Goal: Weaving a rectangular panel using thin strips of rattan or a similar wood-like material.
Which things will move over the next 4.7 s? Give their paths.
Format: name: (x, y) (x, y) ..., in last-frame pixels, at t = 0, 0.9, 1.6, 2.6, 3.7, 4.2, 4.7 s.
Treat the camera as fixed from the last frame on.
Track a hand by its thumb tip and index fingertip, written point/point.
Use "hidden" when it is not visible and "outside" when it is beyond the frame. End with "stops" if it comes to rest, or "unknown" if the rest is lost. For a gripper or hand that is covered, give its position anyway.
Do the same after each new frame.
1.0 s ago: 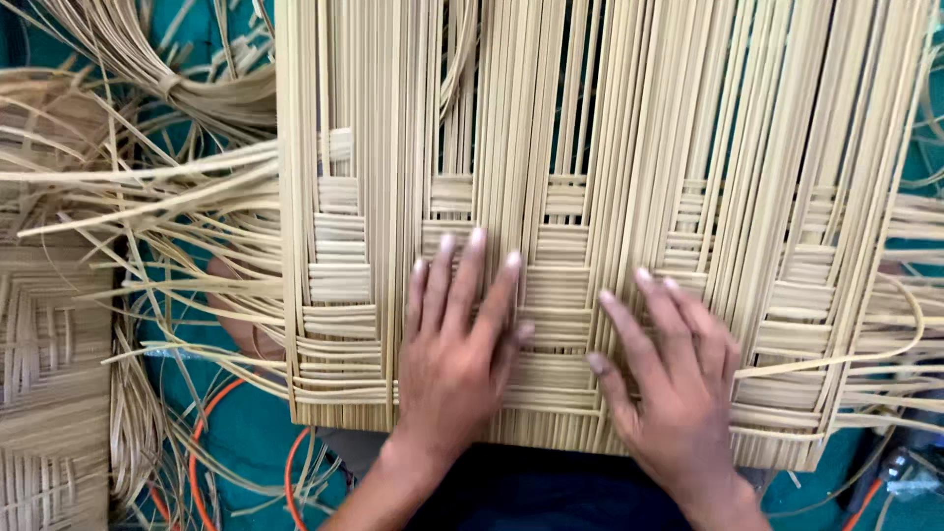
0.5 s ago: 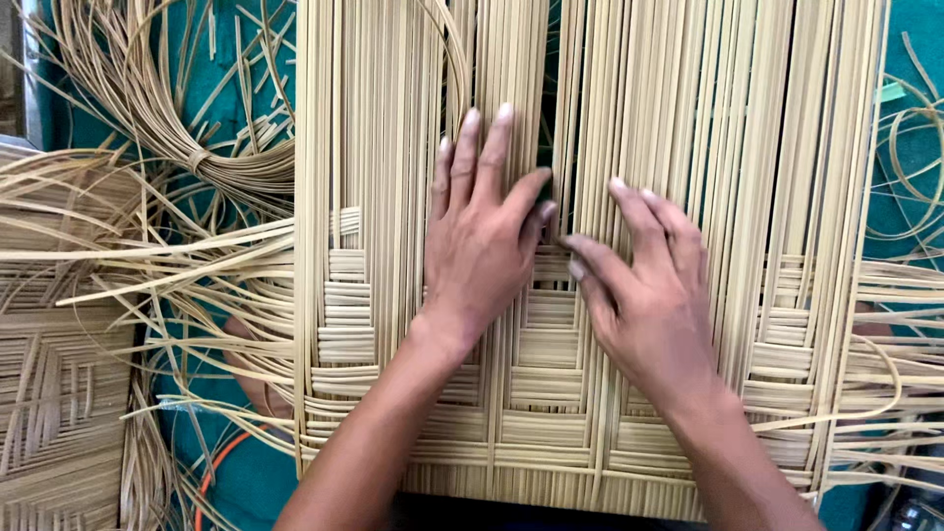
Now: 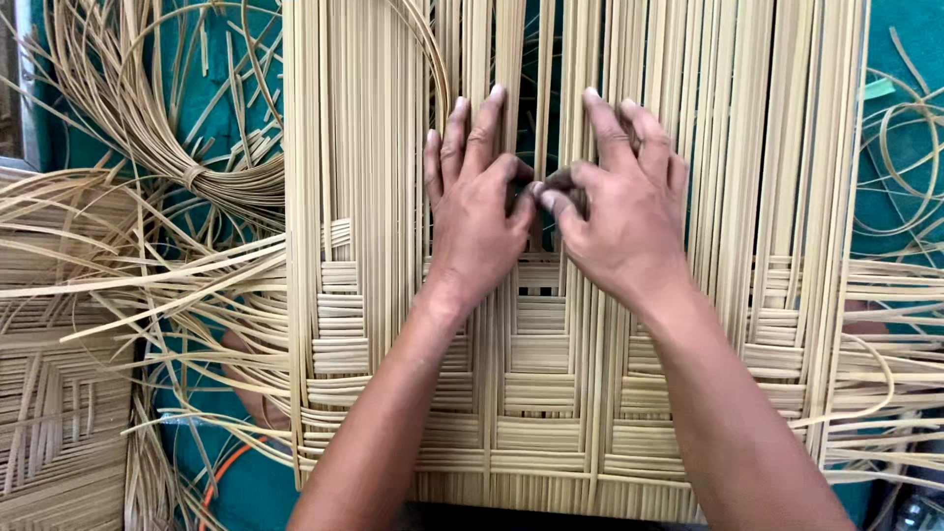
bunch of lengthwise rattan warp strips: (544, 184) (548, 198) (541, 195) (550, 195) (548, 207) stops
left hand: (541, 189)/(534, 191) (532, 211)/(513, 188) (541, 192)/(523, 183) (544, 200)/(531, 198) (558, 188)/(529, 179) (552, 195)/(514, 195) (538, 205)/(532, 158)
right hand: (541, 198)/(560, 202) (566, 228)/(581, 224) (548, 217)/(556, 225) (546, 234)/(561, 242) (539, 230)/(552, 228) (552, 228)/(575, 234) (555, 231)/(574, 237)

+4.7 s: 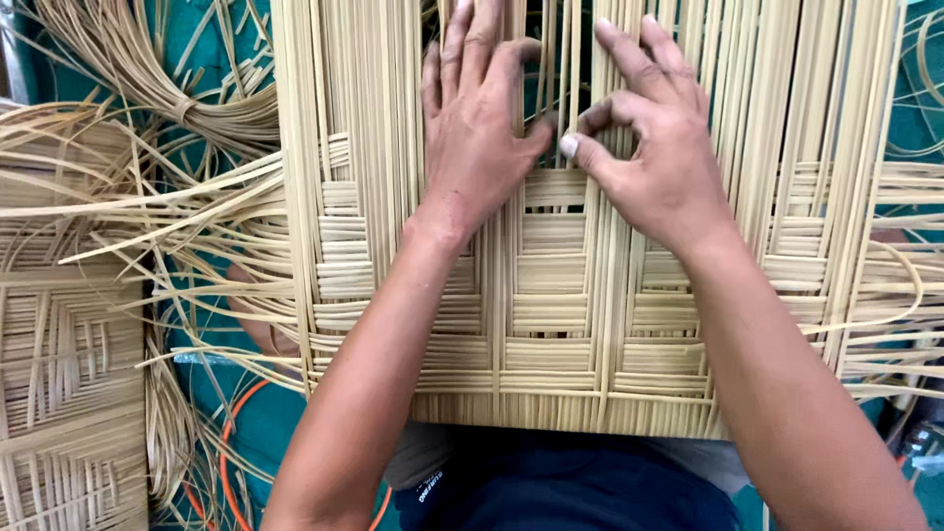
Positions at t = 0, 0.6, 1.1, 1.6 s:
left hand: (546, 119)/(539, 63) (544, 120)/(549, 45) (553, 87)/(546, 81) (548, 74)/(532, 81)
right hand: (564, 142)/(584, 147) (565, 146)/(574, 121) stops

